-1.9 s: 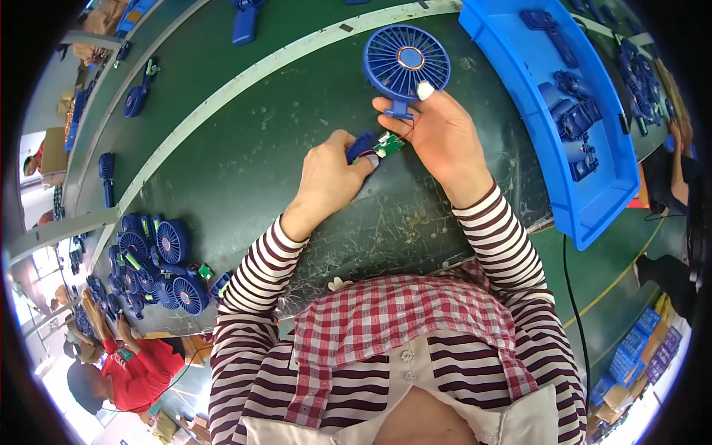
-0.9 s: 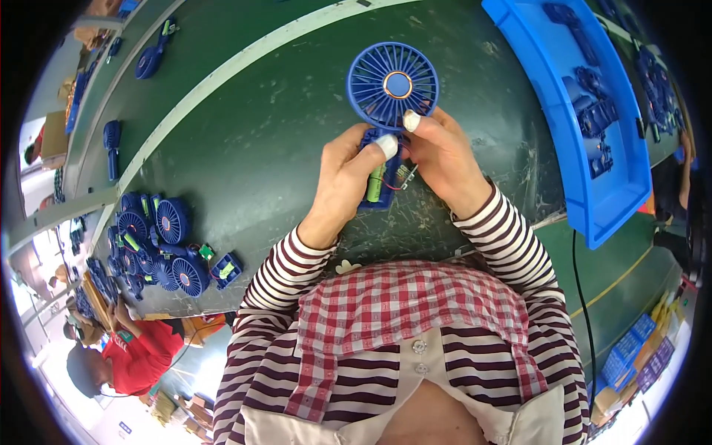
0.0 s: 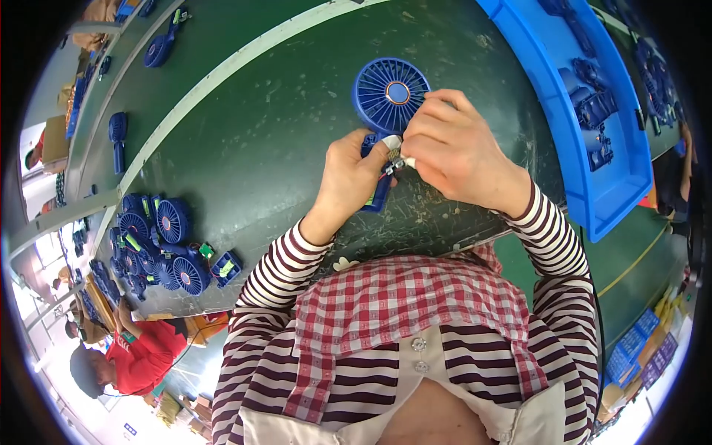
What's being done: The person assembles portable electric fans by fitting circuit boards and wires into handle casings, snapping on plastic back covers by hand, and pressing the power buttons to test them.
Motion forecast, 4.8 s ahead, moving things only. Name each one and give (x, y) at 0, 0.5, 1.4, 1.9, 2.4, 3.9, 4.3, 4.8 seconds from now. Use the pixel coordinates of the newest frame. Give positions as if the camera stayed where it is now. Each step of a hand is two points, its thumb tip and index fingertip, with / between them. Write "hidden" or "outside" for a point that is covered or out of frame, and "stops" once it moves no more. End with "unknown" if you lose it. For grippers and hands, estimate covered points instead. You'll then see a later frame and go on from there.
blue handheld fan: (390, 108) (365, 100) (369, 99) (371, 100) (374, 105) (368, 114) (363, 113) (359, 98)
left hand: (388, 139)/(392, 146) (364, 128)/(385, 126) (364, 119)/(382, 129) (367, 121)/(384, 130) (361, 127)/(383, 135) (387, 163)/(394, 151) (374, 152)/(384, 145) (378, 135)/(387, 133)
right hand: (421, 160)/(413, 153) (409, 162)/(407, 156) (413, 132)/(406, 124) (412, 134)/(403, 127) (414, 151)/(399, 139) (410, 151)/(402, 147) (398, 160)/(398, 155) (421, 144)/(413, 128)

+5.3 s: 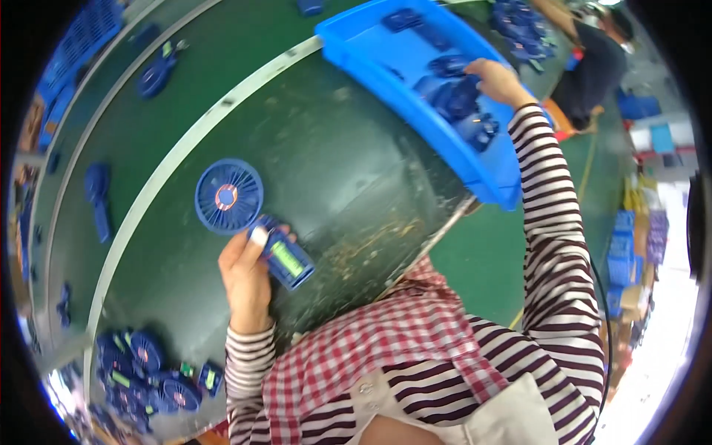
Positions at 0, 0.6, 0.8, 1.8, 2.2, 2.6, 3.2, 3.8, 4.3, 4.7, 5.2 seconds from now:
blue handheld fan: (234, 207) (260, 203) (267, 200) (263, 204) (278, 204) (289, 201) (269, 197) (279, 190) (247, 201) (222, 181) (250, 202)
blue plastic handle cover: (454, 67) (401, 101) (317, 187) (309, 297) (315, 303) (319, 302) (315, 305) (318, 300) (301, 252) (299, 172) (304, 208)
left hand: (259, 232)/(268, 222) (283, 229)/(294, 222) (290, 224)/(299, 216) (283, 225)/(296, 218) (299, 229)/(305, 227) (307, 230)/(314, 230) (289, 221)/(299, 220) (299, 218)/(301, 230) (274, 219)/(280, 219) (250, 201)/(259, 192) (278, 218)/(283, 208)
right hand: (482, 83)/(466, 69) (402, 114)/(398, 68) (325, 198)/(312, 152) (344, 291)/(299, 276) (352, 292)/(310, 285) (351, 289)/(317, 285) (352, 294)/(308, 287) (344, 288)/(324, 279) (326, 269)/(294, 228) (306, 198)/(305, 149) (311, 227)/(310, 179)

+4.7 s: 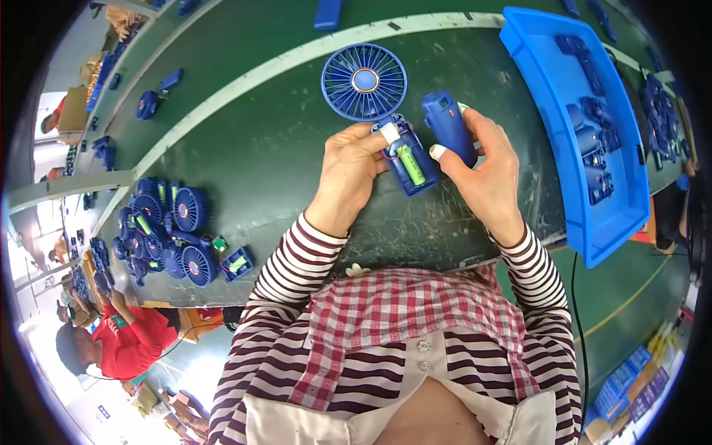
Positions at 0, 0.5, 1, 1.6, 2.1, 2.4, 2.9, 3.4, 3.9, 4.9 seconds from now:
blue handheld fan: (368, 96) (376, 133) (362, 131) (369, 131) (374, 140) (368, 139) (362, 141) (364, 145) (366, 143) (375, 124)
blue plastic handle cover: (448, 127) (433, 161) (420, 152) (431, 143) (458, 168) (423, 181) (413, 179) (413, 184) (413, 185) (401, 171)
left hand: (388, 127)/(398, 124) (402, 157)/(409, 151) (400, 149)/(402, 139) (400, 154)/(399, 146) (400, 161)/(408, 157) (387, 148)/(406, 153) (383, 144)/(407, 149) (405, 153)/(413, 159) (404, 154)/(411, 159) (386, 156)/(396, 141)
right hand: (442, 152)/(463, 111) (430, 181)/(453, 138) (416, 173)/(438, 129) (417, 166)/(452, 122) (451, 188)/(471, 150) (427, 199)/(434, 157) (417, 199)/(424, 157) (415, 202)/(423, 160) (417, 216)/(429, 164) (386, 195)/(400, 189)

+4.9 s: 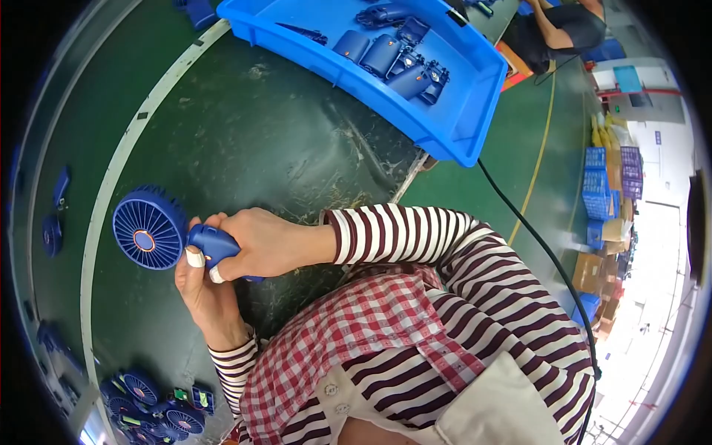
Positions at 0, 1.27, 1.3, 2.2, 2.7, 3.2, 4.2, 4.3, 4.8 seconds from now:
blue handheld fan: (161, 234) (53, 271) (54, 266) (48, 263) stops
blue handheld fan: (53, 231) (53, 231) (53, 231) (79, 196) (188, 230) (209, 205) (191, 210) (191, 209) (152, 223)
left hand: (190, 251)/(197, 221) (73, 245)/(73, 254) (69, 252)/(67, 266) (103, 204)/(97, 191) (191, 257)/(200, 236) (250, 261)/(190, 245) (244, 232)/(240, 219) (241, 226)/(237, 218) (185, 218)/(203, 216)
right hand: (219, 277)/(231, 256) (224, 242)/(212, 224) (224, 244)/(212, 225) (214, 175)/(206, 163) (227, 161)/(214, 161) (240, 166)/(223, 146) (224, 180)/(210, 167) (224, 178)/(210, 166) (239, 228)/(226, 212)

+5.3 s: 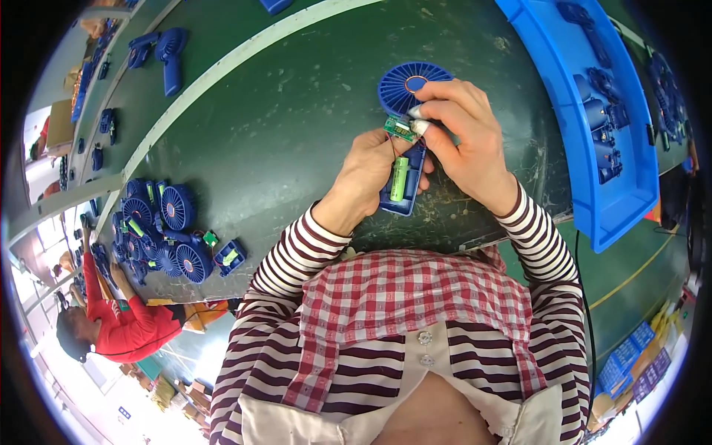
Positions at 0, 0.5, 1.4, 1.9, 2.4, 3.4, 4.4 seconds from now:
left hand: (409, 129)/(421, 139) (403, 130)/(416, 135) (390, 111)/(408, 118) (387, 111)/(415, 115) (390, 118)/(412, 124) (393, 128)/(413, 131) (393, 126)/(410, 132)
right hand: (430, 126)/(430, 114) (423, 140)/(421, 125) (430, 145)/(427, 136) (436, 128)/(430, 121) (438, 139)/(426, 129) (438, 144)/(426, 134) (435, 145)/(423, 133)

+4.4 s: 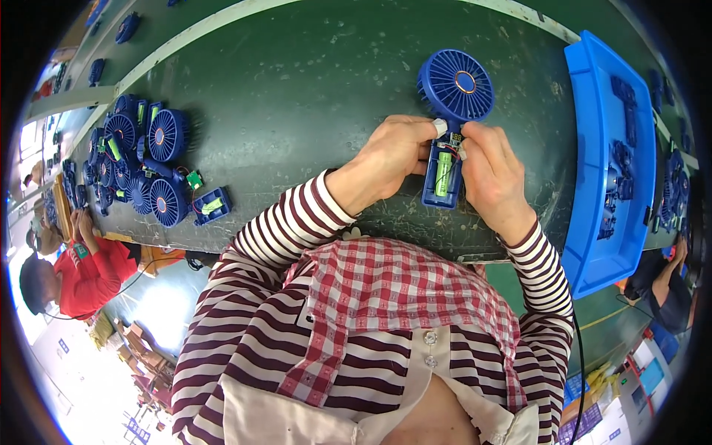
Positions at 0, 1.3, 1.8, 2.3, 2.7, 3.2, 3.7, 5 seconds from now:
blue handheld fan: (455, 98) (453, 104) (455, 104) (453, 103) (451, 103) (450, 99) (423, 67) (431, 68)
left hand: (440, 123)/(451, 133) (450, 147)/(452, 148) (449, 161)/(454, 149) (447, 165)/(454, 146) (448, 165)/(454, 147) (448, 136)/(449, 140) (441, 111)/(445, 106) (437, 114)/(445, 105)
right hand: (473, 155)/(469, 141) (466, 162)/(464, 150) (468, 159)/(464, 145) (469, 161)/(468, 150) (465, 160)/(465, 149) (464, 151)/(467, 148) (450, 149)/(483, 109) (455, 156)/(479, 121)

